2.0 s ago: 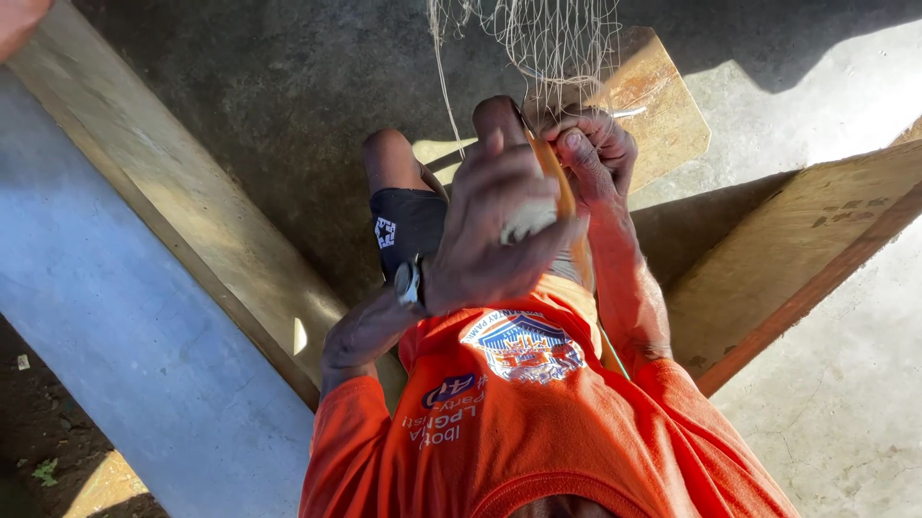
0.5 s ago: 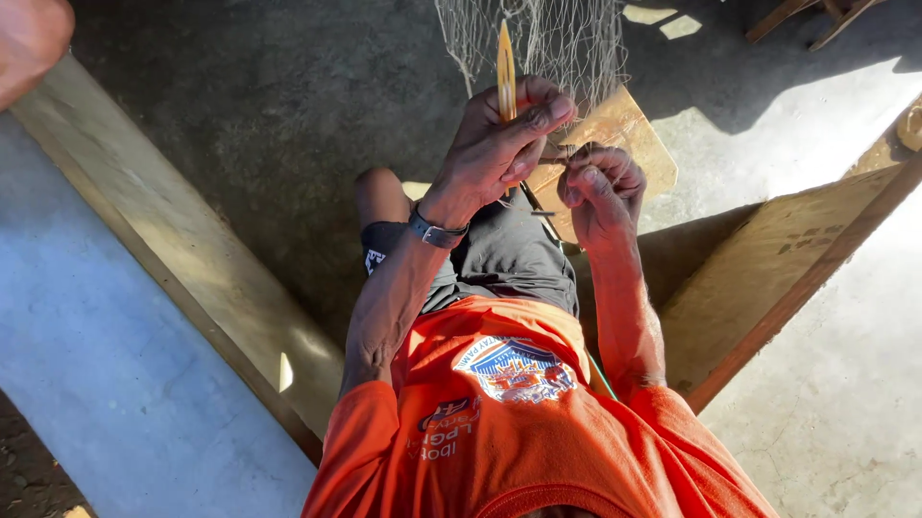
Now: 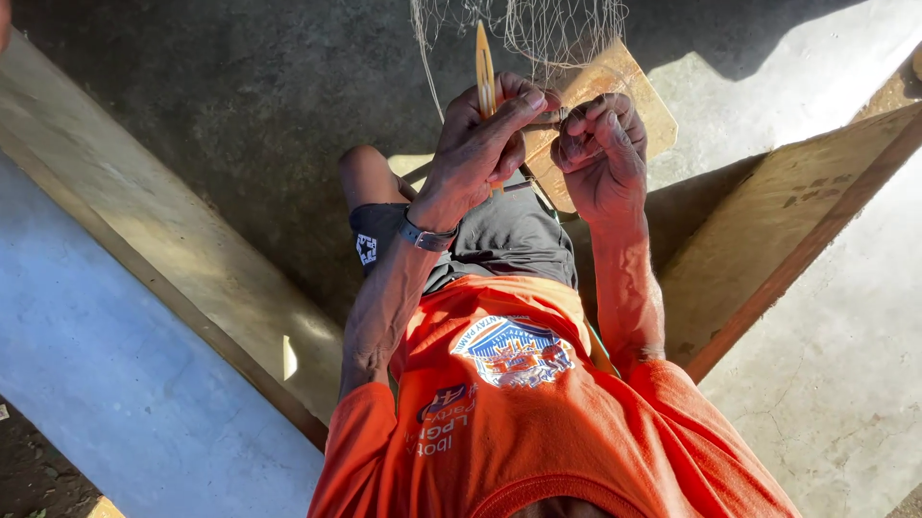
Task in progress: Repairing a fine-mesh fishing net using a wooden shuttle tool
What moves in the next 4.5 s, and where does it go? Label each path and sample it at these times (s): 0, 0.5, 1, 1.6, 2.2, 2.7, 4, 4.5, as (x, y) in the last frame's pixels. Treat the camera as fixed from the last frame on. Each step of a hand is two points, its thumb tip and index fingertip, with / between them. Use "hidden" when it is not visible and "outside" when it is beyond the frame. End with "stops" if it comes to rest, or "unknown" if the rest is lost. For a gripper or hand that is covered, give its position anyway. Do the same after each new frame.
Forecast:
wooden netting shuttle: (487, 101) (481, 97) (503, 103) (482, 117) (535, 87) (506, 100) (530, 226) (554, 258)
fine-mesh fishing net: (540, 32) (554, 29) (546, 36) (554, 6) outside outside outside outside
left hand: (538, 96)/(534, 112) (534, 96)/(526, 114) (560, 125)/(558, 93) (547, 131)/(547, 91) (588, 90)/(610, 70) (568, 96)/(567, 100) (510, 247)/(533, 235) (561, 236)/(574, 220)
right hand: (604, 120)/(592, 120) (608, 124)/(597, 123) (600, 137)/(590, 137) (589, 142)/(598, 130) (594, 154)/(617, 141) (596, 145)/(620, 131) (620, 146)/(631, 133) (624, 150)/(643, 136)

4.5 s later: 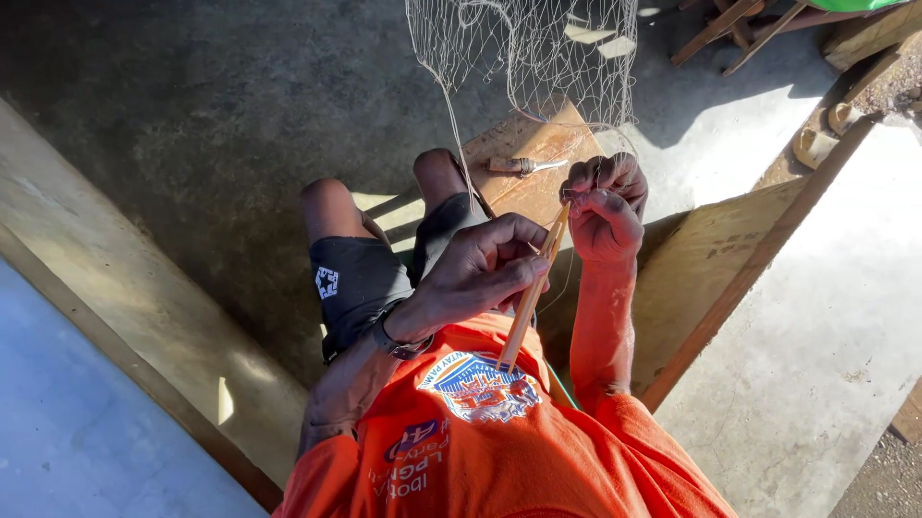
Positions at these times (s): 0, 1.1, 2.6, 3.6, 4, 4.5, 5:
wooden netting shuttle: (533, 288) (540, 248) (543, 182) (477, 224) (472, 223) (291, 290) (547, 414)
fine-mesh fishing net: (533, 58) (554, 88) (521, 58) (573, 180) (573, 160) (581, 89) (528, 66)
left hand: (542, 267)/(552, 253) (543, 233)/(549, 216) (550, 181)/(549, 165) (451, 252)/(464, 239) (485, 231)/(495, 218) (291, 308)/(315, 246) (534, 419)/(570, 406)
right hand: (591, 195)/(606, 183) (567, 192)/(584, 186) (544, 194)/(559, 187) (539, 206)/(559, 201) (541, 205)/(560, 196) (592, 160)/(608, 154) (565, 153)/(563, 154)

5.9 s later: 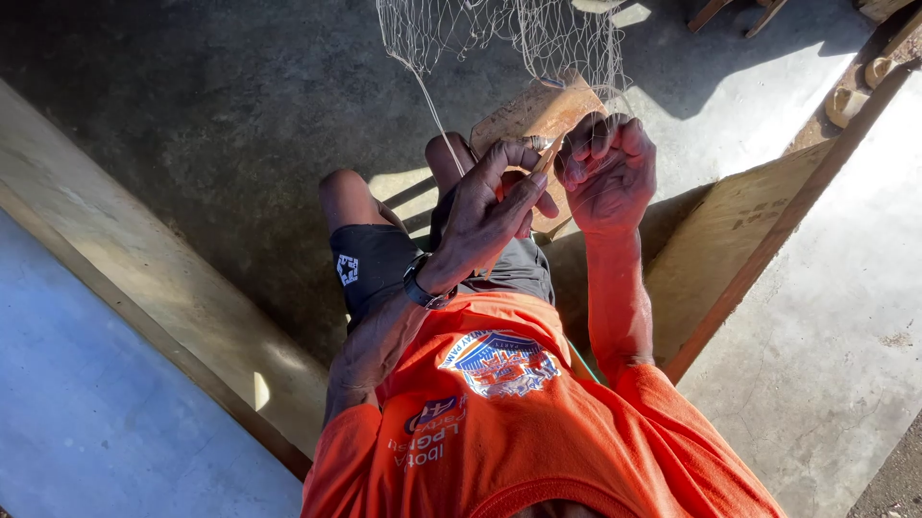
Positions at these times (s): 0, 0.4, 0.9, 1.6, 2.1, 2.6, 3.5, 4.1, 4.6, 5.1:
wooden netting shuttle: (527, 187) (522, 172) (515, 154) (528, 124) (491, 206) (586, 298) (489, 171) (332, 202) (466, 276) (419, 278)
fine-mesh fishing net: (519, 36) (534, 39) (513, 23) (517, 7) (511, 27) (517, 44) (527, 45) (550, 45) (556, 54) (557, 44)
left hand: (541, 178)/(544, 171) (527, 171)/(527, 155) (522, 150)/(521, 140) (532, 126)/(538, 112) (503, 246)/(520, 226) (583, 325)/(607, 314) (486, 165)/(481, 136) (349, 202)/(351, 181) (482, 271)/(494, 266) (451, 275)/(463, 266)
right hand: (640, 127)/(603, 154) (629, 134)/(596, 161) (618, 140)/(587, 164) (640, 139)/(604, 165) (608, 141)/(589, 133) (539, 148)/(547, 136) (599, 141)/(580, 143) (620, 133)/(612, 136) (629, 141)/(626, 144) (614, 134)/(644, 143)

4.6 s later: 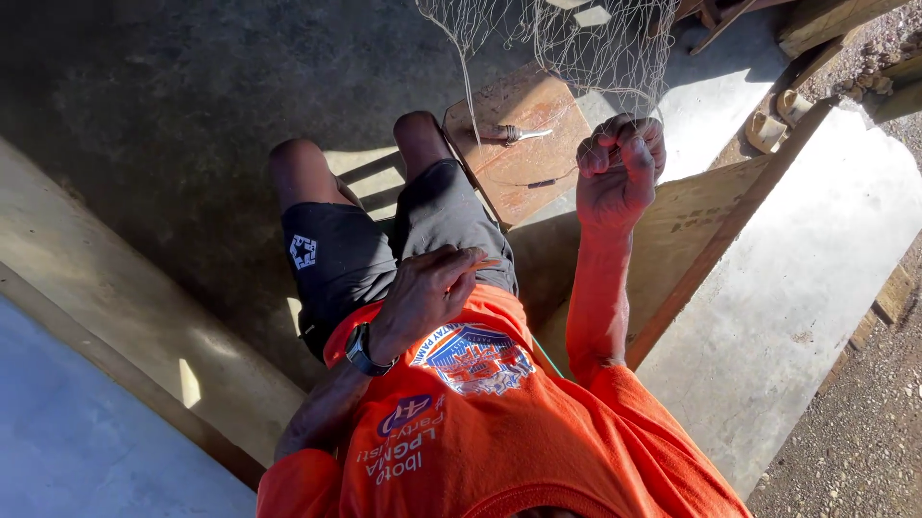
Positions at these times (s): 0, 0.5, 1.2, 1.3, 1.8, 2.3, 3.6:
wooden netting shuttle: (461, 269) (412, 269) (362, 290) (357, 294) (537, 345) (544, 224) (561, 169)
fine-mesh fishing net: (569, 43) (573, 32) (571, 44) (569, 45) (559, 47) (558, 55) (546, 59)
left hand: (476, 265)/(489, 259) (445, 268)/(458, 258) (395, 285)/(405, 281) (392, 291)/(402, 286) (524, 358)/(580, 329) (544, 241)/(557, 219) (573, 168)/(578, 135)
right hand: (632, 143)/(627, 145) (619, 134)/(644, 146) (605, 162)/(637, 163) (599, 162)/(633, 165) (545, 195)/(590, 179) (648, 163)/(603, 185) (596, 180)/(577, 194)

